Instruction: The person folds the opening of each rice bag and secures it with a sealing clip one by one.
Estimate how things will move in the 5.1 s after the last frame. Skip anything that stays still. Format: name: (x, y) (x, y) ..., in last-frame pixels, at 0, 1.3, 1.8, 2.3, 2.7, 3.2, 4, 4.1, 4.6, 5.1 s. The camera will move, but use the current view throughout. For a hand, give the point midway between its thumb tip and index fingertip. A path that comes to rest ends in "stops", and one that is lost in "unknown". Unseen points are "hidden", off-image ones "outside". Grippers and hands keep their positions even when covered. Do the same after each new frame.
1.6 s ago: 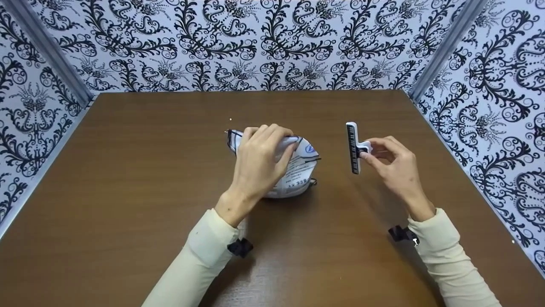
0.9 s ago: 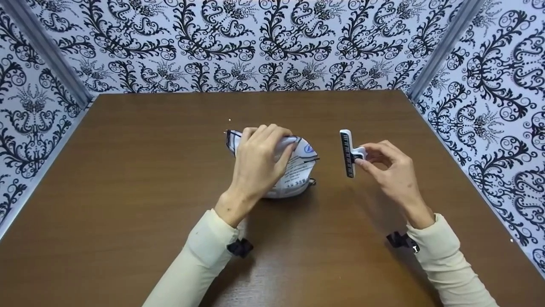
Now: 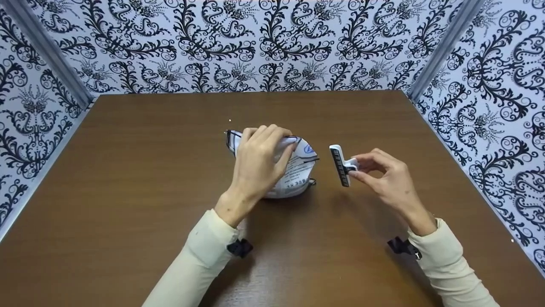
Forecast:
black and white sealing clip: (342, 165) (335, 175) (334, 172) (330, 168) (331, 164) (331, 165) (330, 163) (330, 163) (327, 161) (325, 158)
right hand: (352, 170) (346, 182) (345, 179) (340, 174) (339, 171) (338, 168) (338, 168) (337, 167) (336, 165) (335, 163)

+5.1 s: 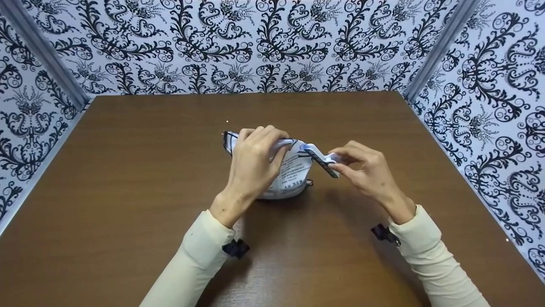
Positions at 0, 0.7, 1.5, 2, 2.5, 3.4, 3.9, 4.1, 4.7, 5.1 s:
black and white sealing clip: (322, 159) (321, 158) (320, 157) (319, 156) (318, 155) (316, 153) (314, 152) stops
right hand: (332, 163) (330, 162) (329, 161) (327, 160) (327, 159) (324, 158) (322, 156) stops

